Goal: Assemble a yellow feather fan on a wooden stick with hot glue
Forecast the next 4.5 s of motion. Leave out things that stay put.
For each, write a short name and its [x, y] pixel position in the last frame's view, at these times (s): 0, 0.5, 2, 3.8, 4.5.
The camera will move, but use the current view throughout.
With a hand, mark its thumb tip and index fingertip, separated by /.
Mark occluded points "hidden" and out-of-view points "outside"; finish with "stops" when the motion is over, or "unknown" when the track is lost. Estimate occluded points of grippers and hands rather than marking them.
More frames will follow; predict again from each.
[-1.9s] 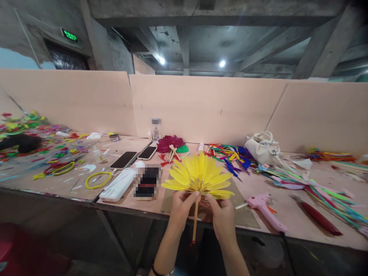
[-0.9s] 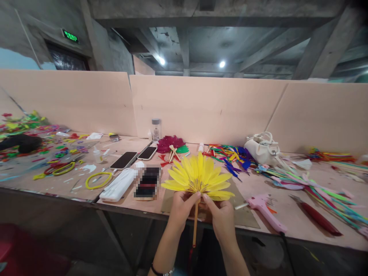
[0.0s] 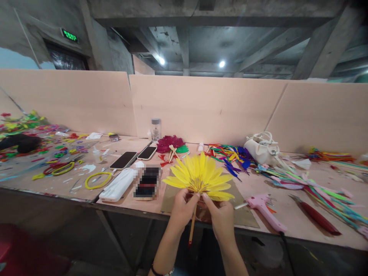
yellow feather fan on wooden stick: [198, 182] [194, 180] [191, 179] [194, 183] [194, 190]
left hand: [200, 192]/[200, 191] [196, 189]/[196, 190] [194, 187]/[193, 189] [189, 188]/[192, 190] [195, 205]/[203, 204]
right hand: [203, 193]/[201, 192] [212, 191]/[212, 191] [189, 203]/[189, 210] [196, 198]/[190, 190] [201, 213]/[196, 212]

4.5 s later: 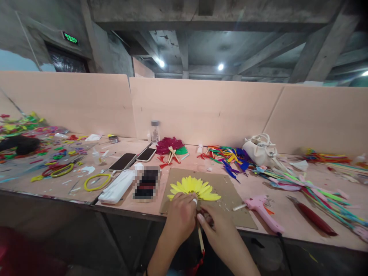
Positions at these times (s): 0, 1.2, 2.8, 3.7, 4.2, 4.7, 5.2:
yellow feather fan on wooden stick: [193, 192] [196, 184] stops
right hand: [200, 215]/[195, 214] [203, 194]/[201, 192] [208, 159]/[210, 160] [199, 169]/[200, 173] [205, 166]/[205, 170] [205, 172]/[204, 174] [206, 165]/[208, 170]

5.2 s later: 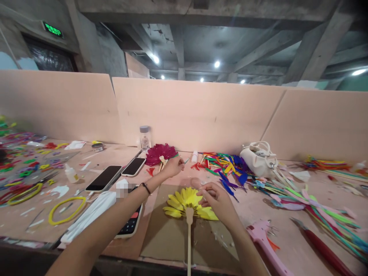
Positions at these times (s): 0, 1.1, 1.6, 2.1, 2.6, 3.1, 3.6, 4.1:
pink hot glue gun: [263, 240] [263, 240] [263, 240] [263, 240] [263, 240] [263, 240] [265, 231] [269, 230]
small metal clip: [185, 162] [184, 187] hidden hidden hidden hidden [183, 198] [192, 194]
left hand: [186, 164]/[186, 164] [187, 191]/[187, 188] [188, 195]/[194, 194] [188, 195]/[191, 196] [187, 196]/[188, 197] [189, 197]/[191, 199] [193, 199]/[192, 203] [194, 202]/[195, 204]
right hand: [201, 189]/[203, 192] [198, 192]/[201, 193] [196, 197]/[196, 196] [197, 197]/[195, 198] [197, 197]/[195, 197] [198, 198]/[196, 197] [252, 232]/[259, 221] [266, 244]/[262, 245]

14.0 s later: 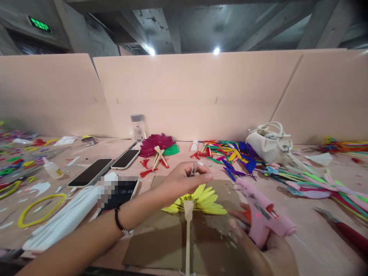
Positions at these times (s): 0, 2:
small metal clip: [193, 169] [211, 226]
left hand: [215, 175]/[209, 179] [215, 242]/[219, 234]

